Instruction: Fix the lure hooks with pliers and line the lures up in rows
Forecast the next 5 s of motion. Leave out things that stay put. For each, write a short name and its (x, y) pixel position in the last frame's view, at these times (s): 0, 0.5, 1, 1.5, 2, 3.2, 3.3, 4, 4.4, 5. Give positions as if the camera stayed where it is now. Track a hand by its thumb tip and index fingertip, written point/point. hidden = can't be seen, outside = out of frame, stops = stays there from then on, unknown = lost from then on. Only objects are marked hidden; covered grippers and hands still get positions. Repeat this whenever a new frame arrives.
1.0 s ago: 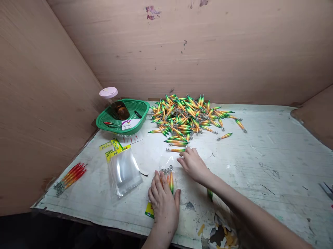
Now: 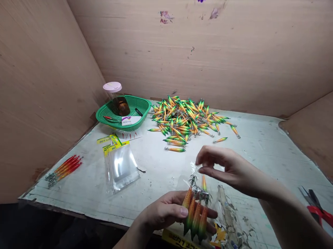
clear lure bag with yellow header and lures inside: (194, 213) (180, 173) (178, 182) (176, 183) (179, 186) (167, 183) (167, 183) (167, 185) (165, 185) (171, 186)
green and orange lure: (204, 184) (204, 184) (204, 184) (204, 184) (204, 184) (204, 184) (204, 184) (200, 197) (223, 222) (222, 201)
left hand: (187, 214)/(207, 202) (161, 168)/(173, 165) (174, 172)/(177, 165) (178, 175)/(177, 168) (180, 177)/(184, 173) (165, 171)/(167, 164) (165, 172)/(166, 164) (166, 173)/(167, 165) (164, 173)/(166, 165) (169, 174)/(170, 167)
right hand: (199, 166)/(200, 169) (209, 182)/(207, 181) (212, 196)/(208, 192) (210, 204)/(201, 192) (212, 199)/(203, 197) (215, 192)/(213, 186) (213, 196)/(213, 191) (215, 194)/(214, 197) (227, 210)/(215, 199) (229, 215)/(226, 211)

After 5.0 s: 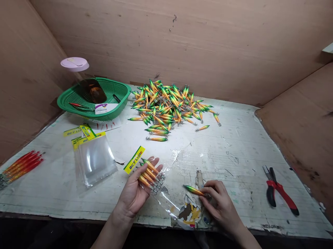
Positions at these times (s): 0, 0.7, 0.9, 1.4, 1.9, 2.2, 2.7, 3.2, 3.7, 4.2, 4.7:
clear lure bag with yellow header and lures inside: (149, 177) (152, 177) (152, 178) (154, 179) (154, 180) (155, 180) (157, 180) stops
green and orange lure: (194, 190) (194, 184) (195, 183) (205, 177) (184, 180) hidden (152, 174) (162, 172) stops
left hand: (148, 166)/(150, 157) (152, 166)/(155, 159) (152, 167)/(155, 160) (153, 167)/(156, 161) (154, 166)/(157, 160) (155, 166)/(159, 161) (157, 168)/(164, 163) (161, 171)/(161, 165) (163, 170)/(162, 167) (166, 172)/(162, 168) (169, 172)/(165, 172)
right hand: (204, 197)/(202, 194) (211, 192)/(207, 188) (210, 192)/(207, 188) (224, 195)/(219, 194) unknown

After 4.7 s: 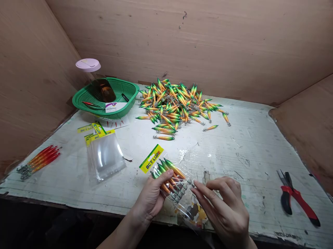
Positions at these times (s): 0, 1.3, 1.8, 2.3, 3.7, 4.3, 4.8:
clear lure bag with yellow header and lures inside: (166, 178) (163, 161) (162, 160) (161, 160) (162, 162) (164, 171) (165, 171)
green and orange lure: (175, 170) (170, 163) (170, 161) (168, 159) (169, 161) (171, 170) (172, 171)
left hand: (176, 171)/(172, 170) (162, 177)/(166, 178) (165, 177)/(168, 178) (167, 177)/(170, 171) (151, 189)/(159, 191) (151, 190)/(155, 196) (151, 180)/(153, 189)
right hand: (200, 185)/(196, 184) (171, 183)/(175, 183) (176, 177)/(174, 182) (176, 179)/(172, 186) (182, 186)/(172, 185) (182, 188)/(178, 192) (175, 180)/(175, 190)

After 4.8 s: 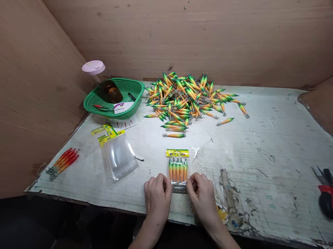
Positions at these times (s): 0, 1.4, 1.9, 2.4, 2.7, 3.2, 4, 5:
clear lure bag with yellow header and lures inside: (178, 170) (289, 121) (287, 103) stops
green and orange lure: (175, 136) (175, 136) (175, 136) (175, 136) (178, 136) (191, 162) (194, 165) (187, 160)
green and orange lure: (226, 121) (226, 121) (226, 121) (226, 121) (226, 122) (231, 165) (213, 161) (198, 145)
right hand: (189, 179)/(190, 189) (312, 126)/(312, 124) (276, 106)/(285, 100) (238, 121)/(240, 116) (222, 121)/(223, 118) (234, 165)/(228, 163) (212, 160)/(206, 149) (209, 146)/(213, 146)

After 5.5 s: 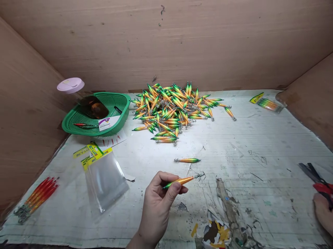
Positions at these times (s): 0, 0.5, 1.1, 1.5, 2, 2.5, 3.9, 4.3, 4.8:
green and orange lure: (181, 182) (178, 175) (179, 183) (177, 184) (178, 183) (183, 182) (163, 165) (164, 160) (163, 159)
green and orange lure: (188, 160) (188, 160) (188, 160) (188, 160) (188, 160) (188, 160) (188, 160) (180, 163) (172, 160)
red and black pliers: (323, 188) (284, 175) (219, 196) (218, 197) (219, 199) (221, 201) (250, 165) (256, 166) (256, 166)
left hand: (179, 179)/(177, 182) (175, 176)/(186, 189) (180, 185)/(188, 189) (176, 185)/(184, 178) (177, 188)/(182, 172) (176, 189)/(184, 172) (161, 162)/(167, 166) (161, 157)/(167, 159) (168, 140)/(170, 141)

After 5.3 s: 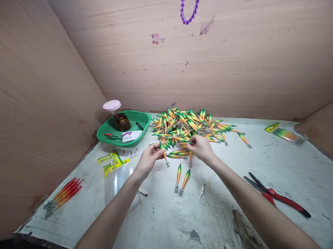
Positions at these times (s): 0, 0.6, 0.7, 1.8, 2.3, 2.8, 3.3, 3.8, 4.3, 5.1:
red and black pliers: (268, 194) (268, 194) (268, 194) (268, 194) (268, 194) (273, 199) (247, 223) (243, 217) (244, 220) (247, 225)
green and orange lure: (164, 154) (170, 157) (170, 157) (181, 169) (182, 181) (188, 189) (192, 192) (194, 196) (193, 197) (192, 203)
green and orange lure: (184, 145) (197, 130) (199, 127) (202, 172) (195, 178) stops
left hand: (165, 149)/(163, 148) (172, 154)/(171, 152) (172, 154)/(171, 152) (183, 167)/(179, 155) (186, 183)/(178, 181) (183, 185)/(185, 194) (186, 187)/(196, 197) (192, 198)/(194, 194) (191, 204)/(195, 192) (189, 204)/(198, 200)
right hand: (184, 142)/(186, 140) (198, 123)/(197, 121) (199, 122)/(198, 120) (202, 162)/(196, 154) (223, 176)/(230, 178) (267, 200)/(275, 208) (239, 234)/(247, 247) (234, 227)/(238, 241) (231, 229)/(239, 245) (234, 234)/outside

